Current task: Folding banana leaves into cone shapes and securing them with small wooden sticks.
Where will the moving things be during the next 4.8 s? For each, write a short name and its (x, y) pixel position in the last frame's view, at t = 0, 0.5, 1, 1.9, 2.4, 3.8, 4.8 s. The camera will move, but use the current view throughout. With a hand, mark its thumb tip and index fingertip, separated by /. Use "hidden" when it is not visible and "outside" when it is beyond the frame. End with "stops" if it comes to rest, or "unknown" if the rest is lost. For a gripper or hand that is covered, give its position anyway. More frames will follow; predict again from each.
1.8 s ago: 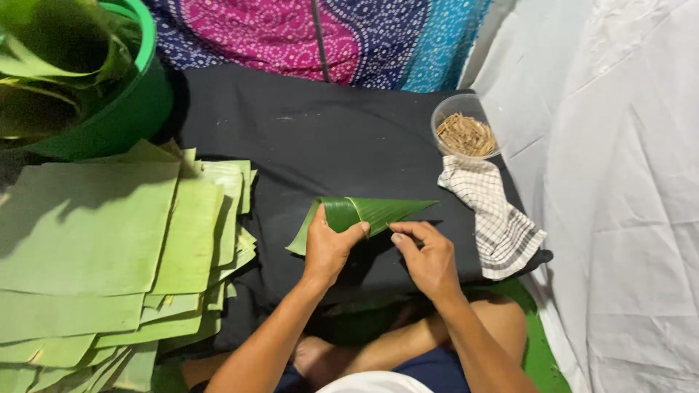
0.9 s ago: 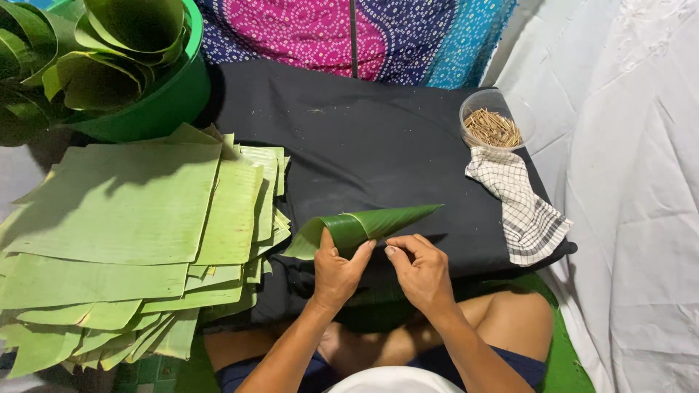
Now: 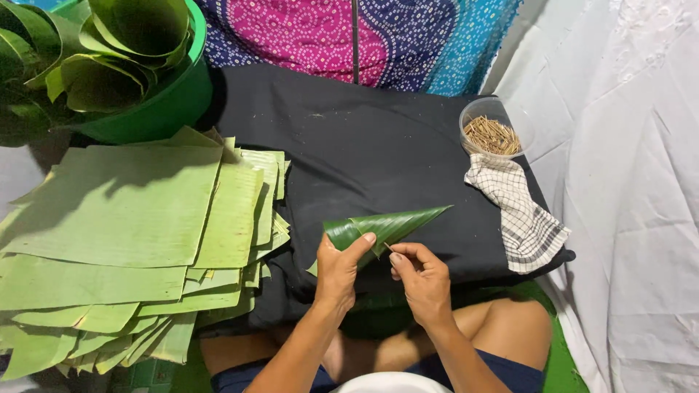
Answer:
rolled banana leaf cone: (377, 228) (379, 230) (372, 229) (361, 205) (384, 245) (375, 249) (382, 211)
left hand: (370, 235)/(357, 225) (376, 238)/(363, 227) (374, 237)/(364, 228) (384, 243)/(378, 218) (384, 264)/(375, 218) (350, 250)/(366, 227) (391, 272)/(354, 192)
right hand: (394, 256)/(391, 249) (394, 255)/(391, 250) (394, 251)/(399, 245) (386, 255)/(387, 225) (398, 260)/(403, 220) (387, 260)/(383, 237) (410, 206)/(394, 210)

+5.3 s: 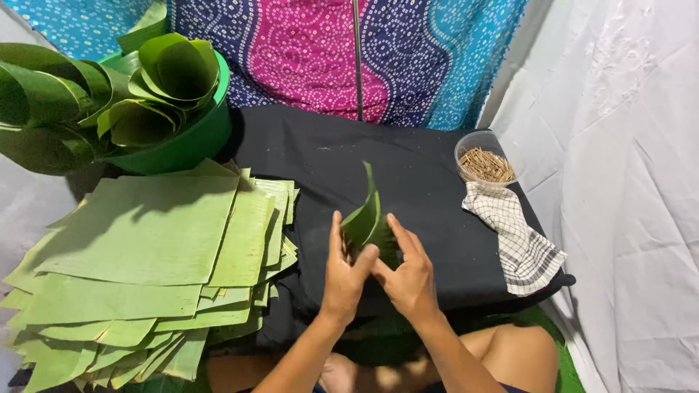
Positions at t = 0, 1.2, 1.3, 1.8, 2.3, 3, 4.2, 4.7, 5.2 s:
rolled banana leaf cone: (369, 226) (371, 232) (373, 229) (303, 198) (182, 81) (185, 59) (174, 70) stops
left hand: (365, 242)/(338, 211) (354, 234)/(376, 233) (355, 241)/(369, 229) (301, 259)/(274, 200) (185, 131)/(122, 37) (167, 76)/(141, 28) (134, 216)/(122, 202) (111, 221)/(68, 215) (96, 228)/(59, 225)
right hand: (367, 259)/(388, 216) (385, 261)/(391, 234) (386, 262)/(388, 239) (328, 242)/(324, 203) (216, 110)/(213, 68) (223, 85)/(212, 46) (228, 205)/(238, 183) (229, 208)/(244, 201) (217, 223)/(222, 214)

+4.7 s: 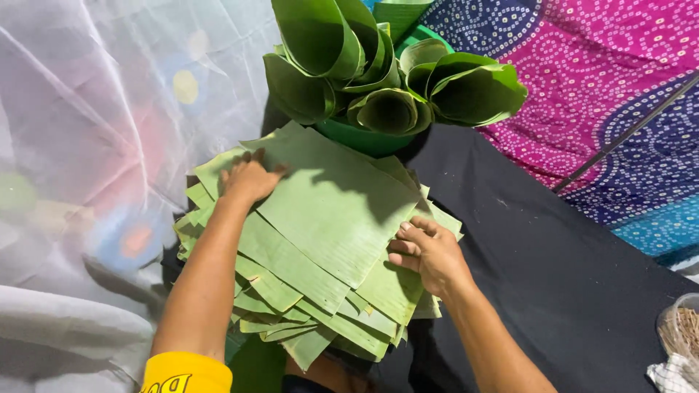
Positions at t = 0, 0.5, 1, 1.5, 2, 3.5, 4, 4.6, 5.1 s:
rectangular banana leaf sheet: (330, 202) (331, 203) (369, 240) (550, 343) (607, 358) (550, 340) (543, 344) (572, 361) (539, 346)
white checkered cloth: (675, 377) (675, 377) (675, 377) (675, 377) (675, 377) (675, 377) outside (486, 315) (610, 349)
left hand: (290, 169)/(260, 145) (276, 169)/(251, 150) (281, 192)/(273, 190) (450, 283)/(448, 272) (506, 366)/(481, 326) (465, 305)/(465, 284) (455, 278)/(460, 272) (459, 275)/(472, 280) (455, 285)/(464, 281)
right hand: (405, 225)/(410, 218) (386, 233)/(388, 222) (448, 261)/(446, 247) (626, 392)/(622, 379) outside outside outside (470, 299)/(472, 272) (589, 326)/(606, 304)

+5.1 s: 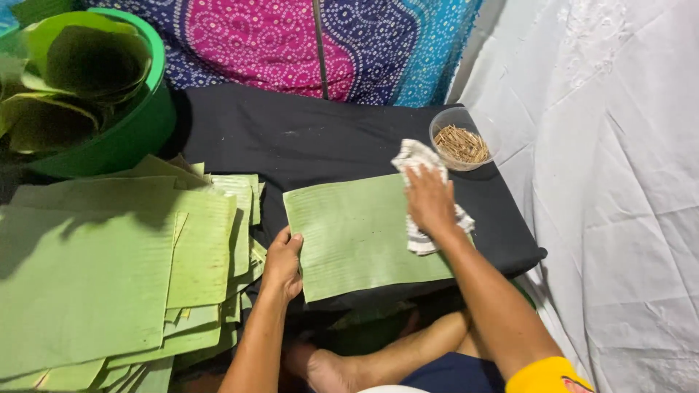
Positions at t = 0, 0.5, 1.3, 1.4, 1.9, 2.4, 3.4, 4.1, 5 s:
rectangular banana leaf sheet: (371, 235) (385, 225) (354, 197) (351, 186) (372, 230) (386, 222) (380, 222) (372, 229) (389, 232)
white checkered cloth: (428, 199) (335, 252) (481, 220) (490, 219) (517, 226) (325, 258) (315, 250) (479, 220) (523, 230)
left hand: (298, 234)/(306, 224) (301, 235)/(304, 224) (275, 209)/(282, 191) (262, 210)/(271, 194) (285, 269)/(300, 249) (303, 263)/(297, 246) (298, 268)/(286, 242) (301, 261)/(292, 240) (322, 272)/(340, 278)
right hand: (406, 193)/(408, 169) (309, 255)/(306, 222) (485, 210)/(484, 192) (501, 207)/(500, 188) (535, 207)/(542, 190) (309, 252)/(306, 230) (293, 239)/(290, 214) (479, 210)/(470, 195) (492, 190)/(453, 193)

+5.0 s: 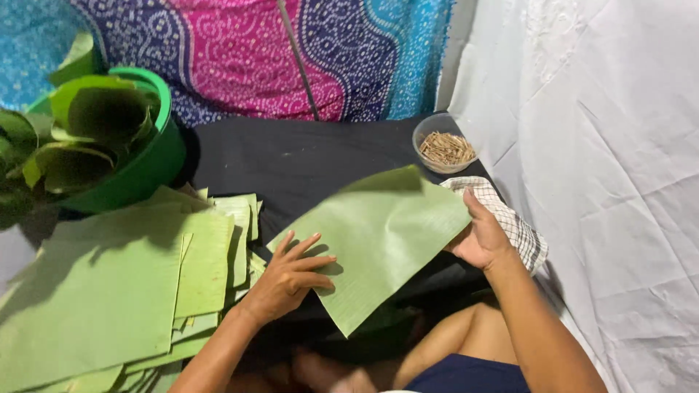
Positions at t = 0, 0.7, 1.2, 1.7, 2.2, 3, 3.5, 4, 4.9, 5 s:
left hand: (311, 283)/(327, 287) (354, 236)/(353, 222) (357, 219)/(355, 198) (358, 216)/(356, 195) (354, 215)/(354, 195) (357, 207)/(372, 188) (355, 209)/(371, 204) (350, 216)/(350, 209) (339, 227)/(340, 213) (336, 231)/(341, 210)
right hand: (468, 190)/(434, 197) (456, 219)/(442, 215) (435, 214)/(425, 209) (435, 218)/(425, 196) (442, 236)/(408, 215) (418, 253)/(403, 240) (441, 270)/(437, 228) (444, 210)/(431, 201) (409, 241)/(403, 246) (410, 242)/(412, 257)

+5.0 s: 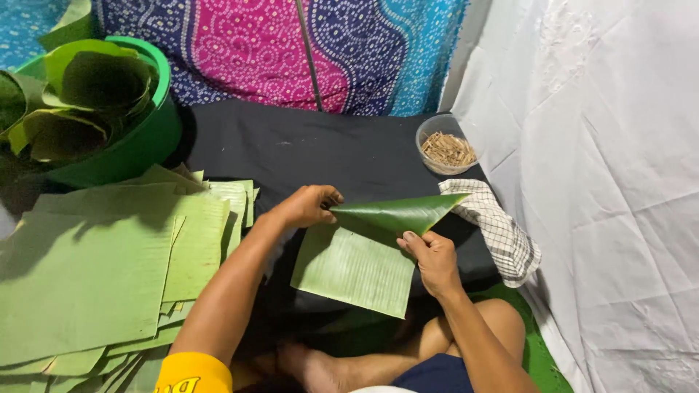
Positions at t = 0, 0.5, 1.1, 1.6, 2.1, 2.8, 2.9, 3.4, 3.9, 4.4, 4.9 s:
rectangular banana leaf sheet: (369, 242) (365, 252) (362, 256) (362, 232) (357, 247) (363, 249) (357, 216) (358, 200) (366, 175) (368, 212) (348, 225)
left hand: (334, 219)/(340, 199) (334, 219)/(339, 215) (335, 230)/(342, 216) (328, 208)/(335, 196) (320, 231)/(331, 210) (343, 247)/(352, 234) (335, 221)/(339, 203) (344, 218)/(312, 187) (358, 223)/(348, 198) (336, 204)/(302, 170) (347, 231)/(352, 223)
right hand: (410, 235)/(410, 251) (401, 249)/(401, 244) (411, 235)/(402, 229) (404, 222)/(398, 214) (404, 238)/(400, 231) (413, 233)/(415, 212) (435, 222)/(435, 201) (382, 246)/(387, 211) (367, 229)/(367, 198) (380, 244)/(368, 226) (361, 273)/(374, 218)

